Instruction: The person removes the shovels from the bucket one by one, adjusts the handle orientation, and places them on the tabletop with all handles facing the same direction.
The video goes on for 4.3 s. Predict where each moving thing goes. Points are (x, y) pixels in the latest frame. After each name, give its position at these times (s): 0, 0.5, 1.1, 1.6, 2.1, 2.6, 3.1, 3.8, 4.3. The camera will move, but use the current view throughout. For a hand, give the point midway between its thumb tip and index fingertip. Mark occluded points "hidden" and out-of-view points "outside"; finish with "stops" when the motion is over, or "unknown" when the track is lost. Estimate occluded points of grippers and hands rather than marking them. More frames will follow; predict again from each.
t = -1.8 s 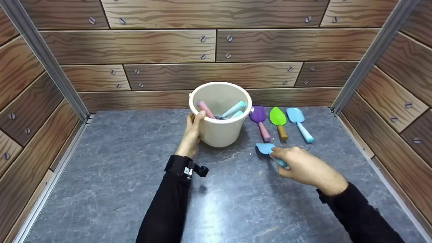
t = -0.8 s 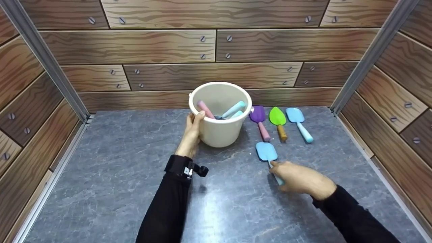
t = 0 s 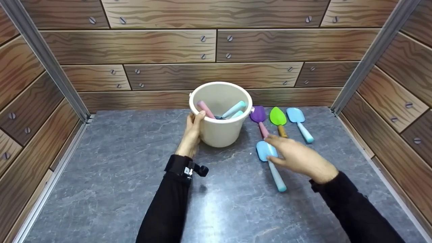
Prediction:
left hand: (207, 115) (206, 115) (207, 116) (207, 116) (209, 116) (210, 117) (210, 118) (197, 110) (202, 111)
right hand: (270, 150) (263, 122) (260, 105) (255, 108) stops

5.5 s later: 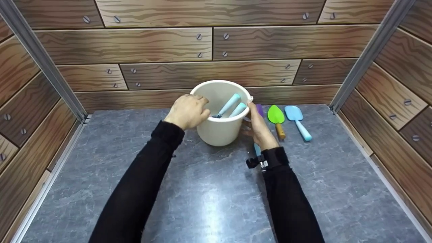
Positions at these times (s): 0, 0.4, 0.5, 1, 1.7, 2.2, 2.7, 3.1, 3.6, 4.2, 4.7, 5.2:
purple shovel with pink handle: hidden hidden hidden hidden hidden (216, 114) (216, 112) (214, 111) (212, 107) (210, 92) (204, 83) (191, 78)
left hand: (214, 110) (211, 115) (211, 115) (211, 108) (213, 109) (221, 115) (220, 108) (219, 103) (218, 94) (213, 84) (203, 79) (190, 81)

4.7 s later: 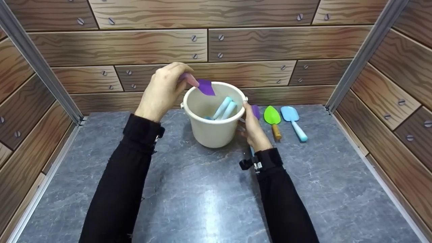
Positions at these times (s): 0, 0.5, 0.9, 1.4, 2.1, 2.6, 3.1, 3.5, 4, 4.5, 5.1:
purple shovel with pink handle: (198, 84) (185, 80) (175, 85) (164, 94) (163, 109) (163, 115) (162, 119) (161, 121) stops
left hand: (198, 81) (185, 82) (178, 90) (171, 99) (171, 114) (172, 119) (170, 123) (164, 130) (158, 134) (160, 138) (163, 134)

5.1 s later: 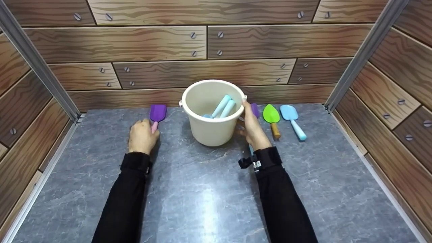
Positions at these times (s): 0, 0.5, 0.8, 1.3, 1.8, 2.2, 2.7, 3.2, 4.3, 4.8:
left hand: (161, 132) (164, 117) (172, 106) (190, 97) (209, 96) (221, 96) (235, 109) (238, 114) (233, 115) (232, 116)

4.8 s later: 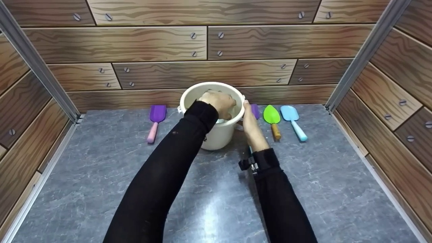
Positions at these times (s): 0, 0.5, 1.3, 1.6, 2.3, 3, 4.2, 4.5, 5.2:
light blue toy shovel: hidden hidden hidden hidden (226, 118) (214, 114) (205, 106) (203, 102) (193, 92)
left hand: (232, 117) (234, 118) (233, 120) (233, 120) (229, 125) (217, 121) (210, 109) (206, 106) (198, 100)

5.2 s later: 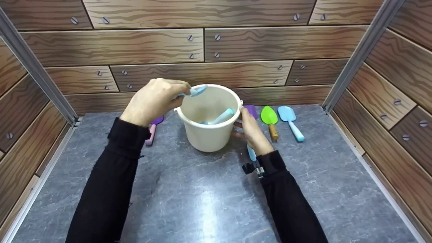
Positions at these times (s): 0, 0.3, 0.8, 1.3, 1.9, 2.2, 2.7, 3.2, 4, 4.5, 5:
light blue toy shovel: (190, 93) (187, 86) (170, 87) (157, 94) (147, 105) (144, 110) (138, 116) (136, 122) (132, 125) stops
left hand: (195, 102) (189, 101) (167, 102) (158, 108) (148, 115) (145, 119) (140, 125) (138, 130) (140, 138) (141, 145) (143, 142)

